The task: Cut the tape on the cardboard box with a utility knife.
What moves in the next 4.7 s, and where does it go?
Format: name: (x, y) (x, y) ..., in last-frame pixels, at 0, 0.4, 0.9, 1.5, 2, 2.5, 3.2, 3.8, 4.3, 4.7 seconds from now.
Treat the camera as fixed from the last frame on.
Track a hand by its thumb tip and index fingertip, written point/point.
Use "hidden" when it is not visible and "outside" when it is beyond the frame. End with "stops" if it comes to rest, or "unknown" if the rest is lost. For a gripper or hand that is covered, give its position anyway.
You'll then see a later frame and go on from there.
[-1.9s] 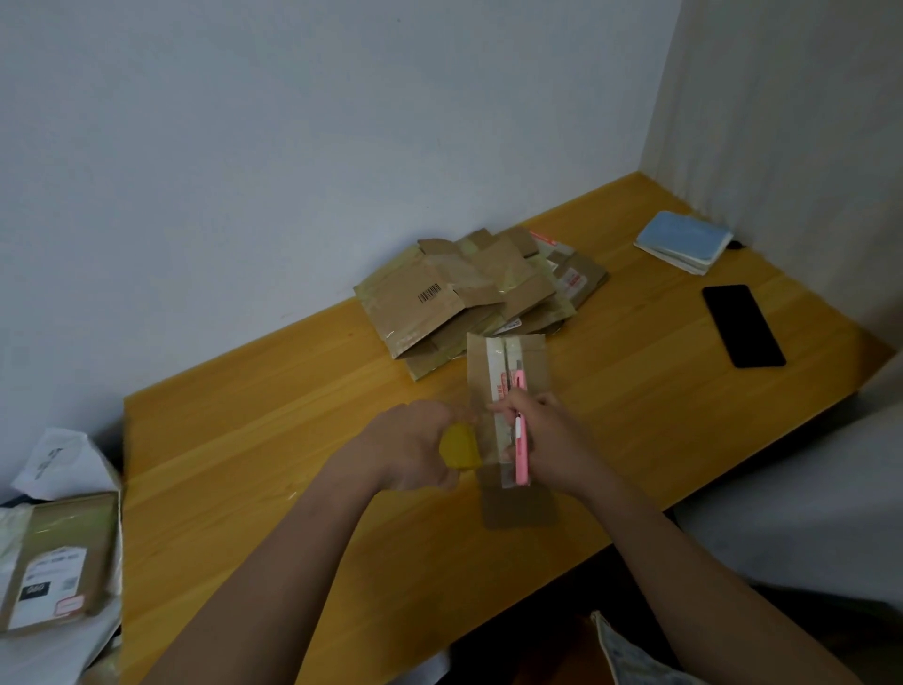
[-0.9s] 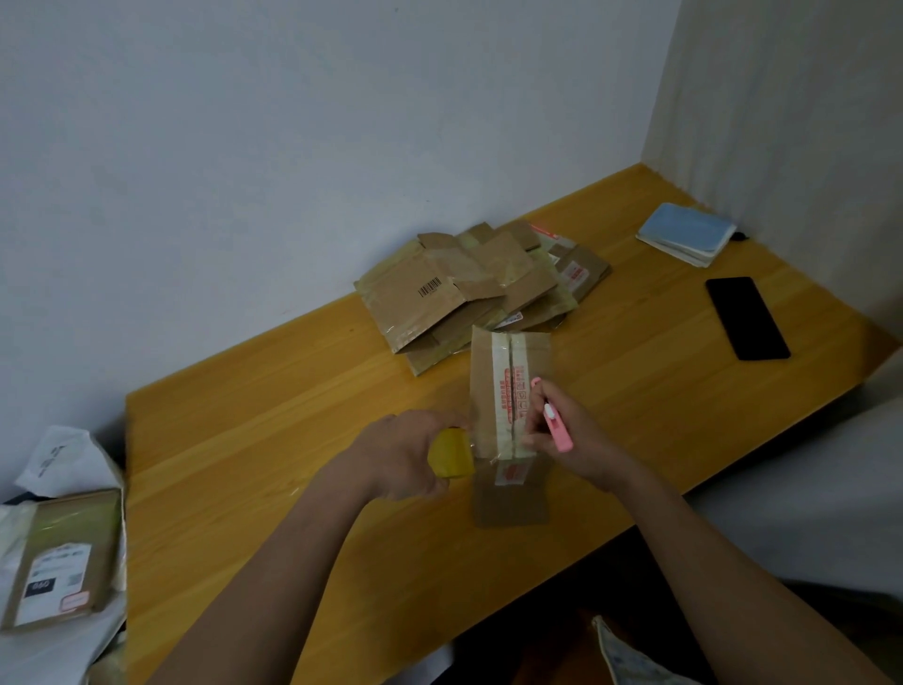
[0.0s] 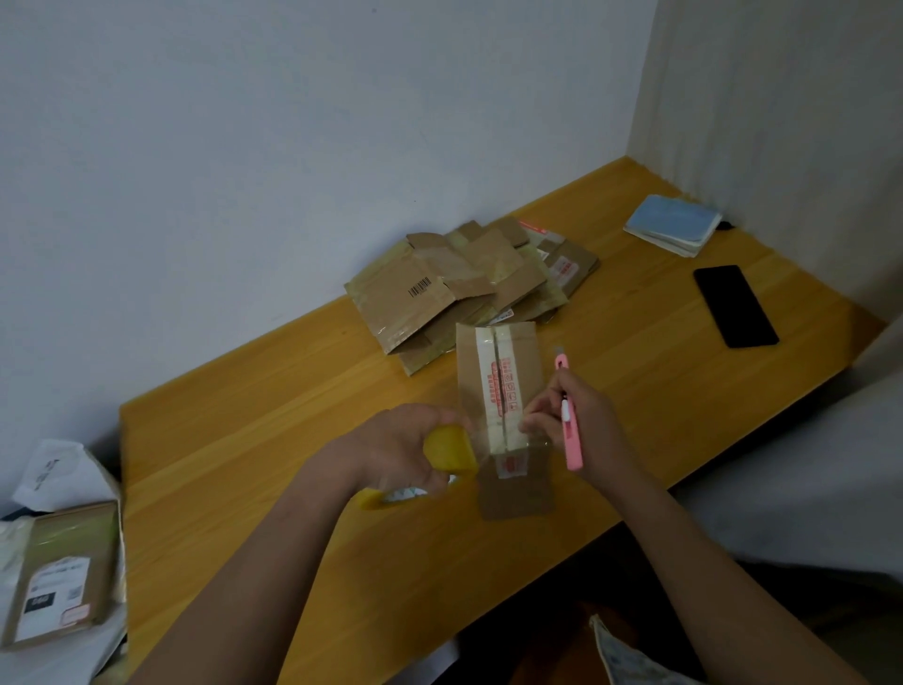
pink utility knife: (569, 414) (600, 423) (607, 438) (624, 453) (625, 461) (616, 463) (599, 450) (587, 441) (589, 421) (556, 414)
yellow tape roll: (418, 463) (412, 462) (410, 465) (407, 468) (410, 466) (402, 460) (418, 469) (429, 473) (435, 474) (435, 479)
cardboard box with red-printed white tape: (504, 408) (504, 408) (504, 408) (504, 408) (504, 408) (504, 408) (504, 408) (502, 400) (499, 391) (494, 392)
left hand: (447, 483)/(476, 421) (441, 480)/(472, 413) (444, 477)/(464, 402) (465, 480)/(429, 434) (461, 441)/(434, 436) (459, 441)/(431, 434) (460, 441)/(436, 436) (469, 442)/(448, 444) (483, 439)/(457, 449) (485, 437)/(459, 444)
right hand: (530, 419)/(553, 414) (545, 418)/(579, 414) (562, 419)/(594, 429) (582, 425)/(611, 441) (586, 432)/(616, 453) (578, 435)/(608, 453) (561, 435)/(589, 440) (562, 417)/(577, 435) (548, 396)/(576, 415) (518, 398)/(546, 401)

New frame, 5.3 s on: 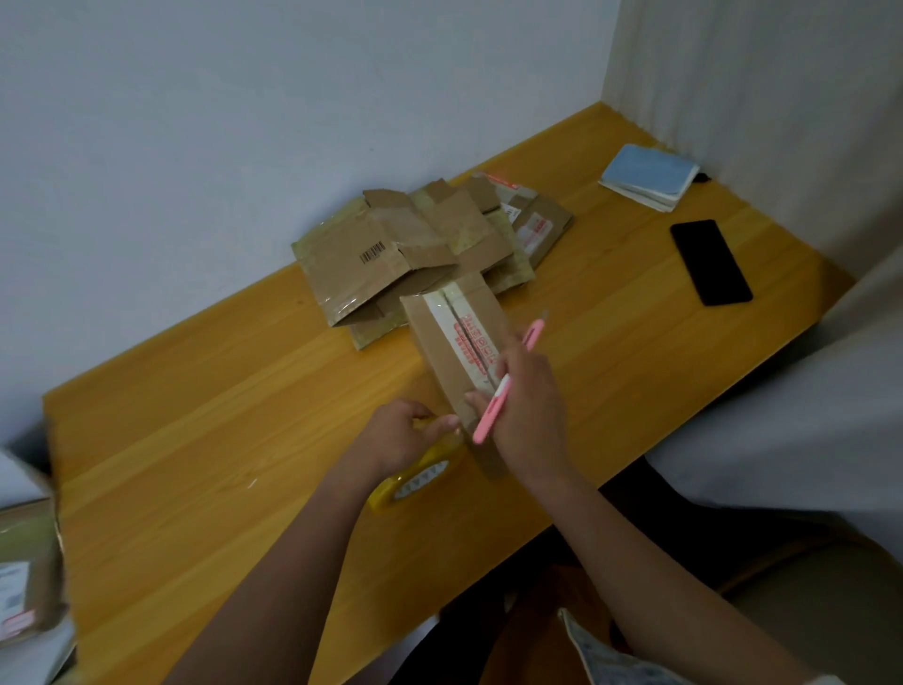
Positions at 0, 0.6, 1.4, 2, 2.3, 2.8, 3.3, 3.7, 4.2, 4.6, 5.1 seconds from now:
pink utility knife: (505, 386) (499, 408) (503, 406) (502, 489) (490, 486) (481, 422) (421, 462) (379, 464) (352, 451) (355, 448) (394, 446)
yellow tape roll: (413, 469) (406, 473) (411, 478) (401, 484) (400, 484) (400, 482) (344, 510) (313, 516) (247, 502) (240, 509) (297, 479)
left hand: (457, 416)/(441, 422) (433, 424)/(437, 421) (431, 425)/(431, 431) (422, 423)/(423, 432) (420, 424)/(423, 432) (422, 421)/(425, 430) (363, 456)/(366, 464) (338, 506)/(310, 424) (238, 527)/(220, 480) (249, 515)/(230, 465) (310, 500)/(291, 451)
right hand: (462, 389)/(498, 329) (451, 411)/(467, 362) (454, 395)/(467, 359) (470, 468)/(460, 451) (470, 477)/(462, 466) (448, 414)/(461, 387) (380, 447)/(390, 450) (363, 466)/(360, 463) (324, 467)/(331, 451) (322, 461)/(342, 446) (388, 442)/(392, 426)

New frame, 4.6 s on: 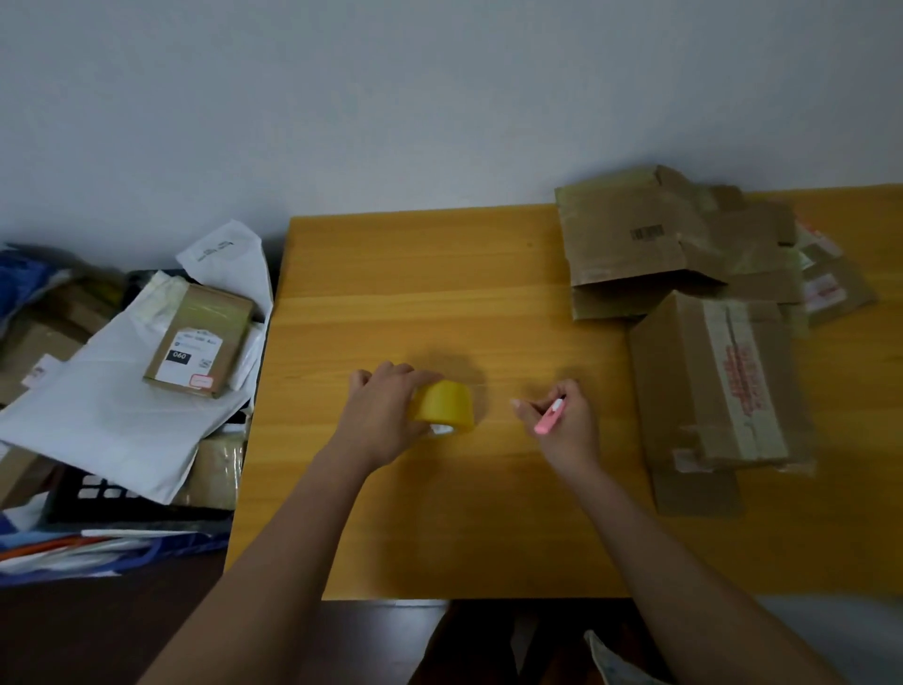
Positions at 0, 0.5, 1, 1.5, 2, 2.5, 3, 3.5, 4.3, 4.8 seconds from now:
pink utility knife: (552, 414) (565, 427) (592, 409) (875, 493) (829, 494) (780, 487) (773, 493) (833, 505) (794, 498) (848, 508)
yellow tape roll: (432, 407) (487, 410) (491, 413) (482, 415) stops
cardboard box with red-printed white tape: (717, 391) (717, 391) (717, 391) (717, 391) (713, 397) (722, 400) (721, 401) (737, 405) (729, 402) (747, 402)
left hand: (441, 417)/(443, 365) (495, 436)/(494, 383) (505, 452)/(511, 386) (689, 412)/(703, 437) (712, 420)/(701, 390) (702, 462)/(708, 423) (695, 453)/(698, 427) (660, 436)/(703, 423) (673, 444)/(692, 417) (696, 414)/(667, 366)
right hand: (512, 406)/(543, 405) (561, 420)/(572, 408) (582, 389)/(586, 397) (857, 458)/(862, 476) (789, 455)/(813, 460) (719, 464)/(761, 430) (736, 461)/(765, 433) (802, 466)/(763, 443) (754, 464)/(760, 435) (807, 457)/(823, 484)

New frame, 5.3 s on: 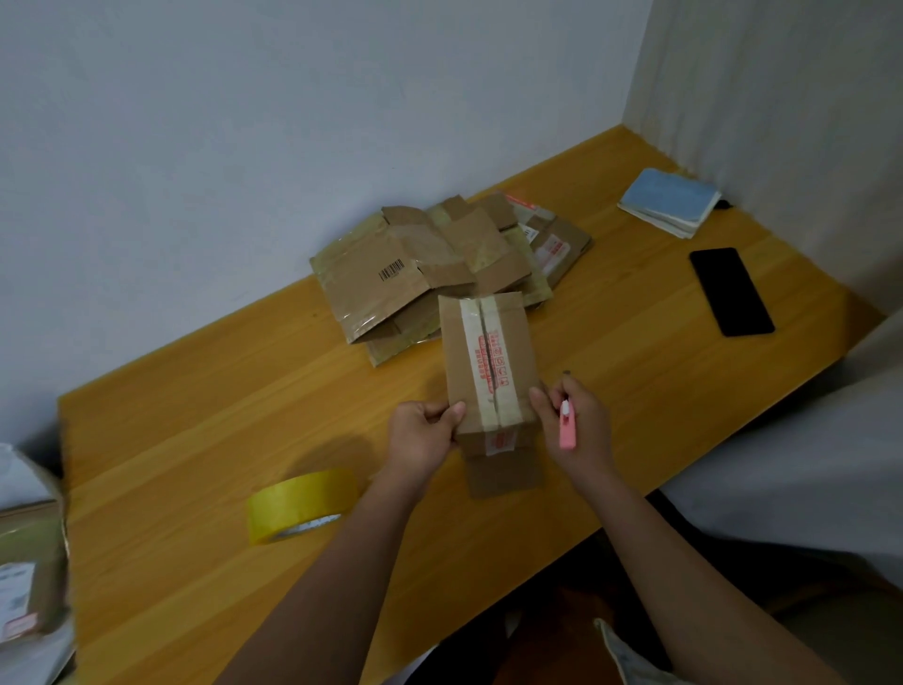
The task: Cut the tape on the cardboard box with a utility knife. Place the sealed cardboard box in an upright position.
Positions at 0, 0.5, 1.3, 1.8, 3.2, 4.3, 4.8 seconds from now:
pink utility knife: (567, 418) (570, 410) (484, 268) (303, 284) (282, 331) (445, 288) (516, 268)
cardboard box with red-printed white tape: (490, 380) (490, 381) (327, 275) (186, 317) (224, 316) stops
brown cardboard box with barcode: (389, 270) (389, 270) (389, 270) (389, 270) (389, 270) (385, 273) (421, 279)
left hand: (457, 404)/(466, 408) (456, 404)/(466, 405) (220, 280)/(302, 302) (60, 361)/(127, 352) (208, 370)/(185, 368) (328, 346)/(339, 327) (360, 325)/(342, 301)
right hand: (532, 388)/(554, 412) (533, 389)/(557, 407) (401, 252)/(407, 295) (224, 305)/(278, 286) (245, 356)/(271, 326) (420, 282)/(441, 276) (483, 263)/(497, 261)

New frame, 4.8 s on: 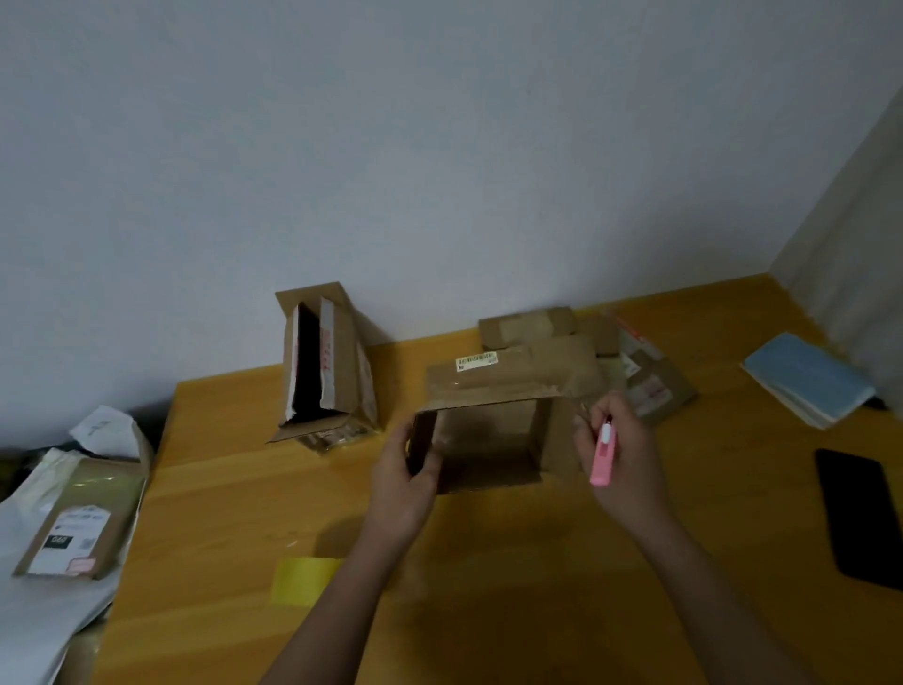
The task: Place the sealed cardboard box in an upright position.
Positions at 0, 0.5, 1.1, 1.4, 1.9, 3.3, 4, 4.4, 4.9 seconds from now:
pink utility knife: (605, 446) (668, 571) (636, 613) (596, 648) (611, 596) (624, 600) (615, 613) (614, 599) (406, 612)
brown cardboard box with barcode: (505, 418) (529, 550) (501, 541) (513, 560) (516, 557) (541, 576) (537, 575) (535, 583) (544, 586)
left hand: (434, 441)/(424, 408) (468, 518)/(453, 524) (459, 568)/(472, 544) (464, 591)/(483, 580) (471, 570)/(437, 467) (494, 571)/(496, 514) (505, 597)/(490, 541) (493, 589)/(494, 535) (354, 618)/(341, 545)
right hand: (573, 424)/(587, 435) (611, 543)/(645, 551) (565, 589)/(610, 585) (534, 639)/(562, 614) (557, 598)/(595, 545) (588, 584)/(593, 545) (595, 588)/(592, 546) (594, 585)/(601, 535) (393, 601)/(377, 614)

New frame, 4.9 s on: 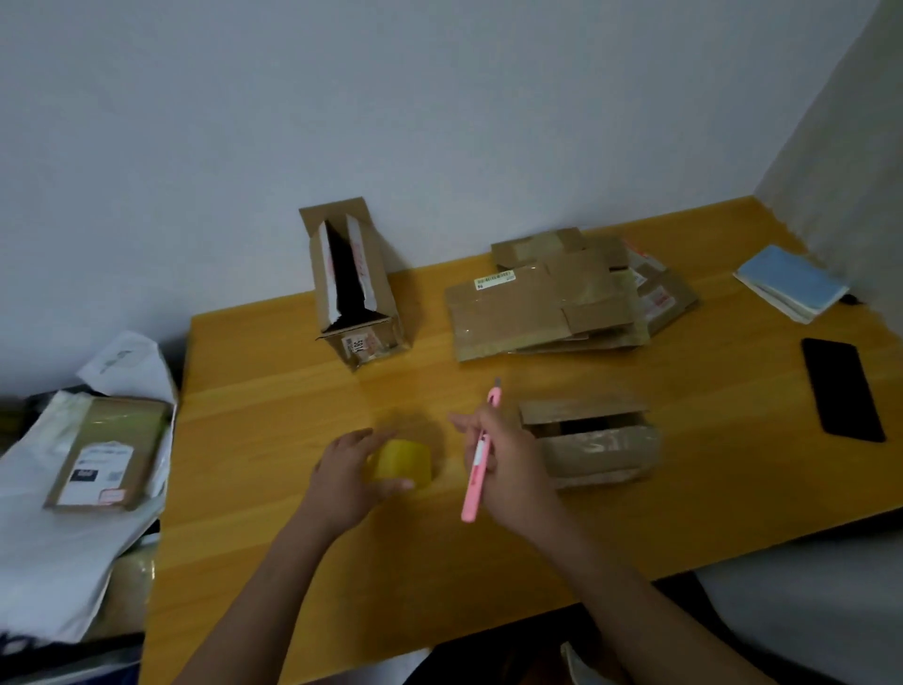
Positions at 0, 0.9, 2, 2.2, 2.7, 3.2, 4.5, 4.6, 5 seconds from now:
pink utility knife: (481, 453) (443, 449) (695, 389) (721, 397) (710, 424) (695, 423) (659, 467) (650, 468) (650, 467)
yellow tape roll: (391, 463) (350, 467) (483, 409) (520, 403) (549, 424) (545, 416) (543, 421) (544, 419) (509, 434)
left hand: (422, 478)/(395, 430) (337, 494)/(330, 446) (500, 412)/(497, 352) (551, 405)/(544, 338) (577, 448)/(573, 364) (529, 444)/(530, 405) (528, 446)/(527, 416) (529, 445)/(529, 413) (497, 465)/(494, 430)
right hand: (463, 453)/(461, 449) (435, 455)/(435, 451) (654, 378)/(684, 371) (673, 382)/(704, 383) (670, 407)/(703, 409) (664, 410)/(690, 413) (630, 437)/(624, 415) (627, 450)/(620, 413) (633, 452)/(623, 411)

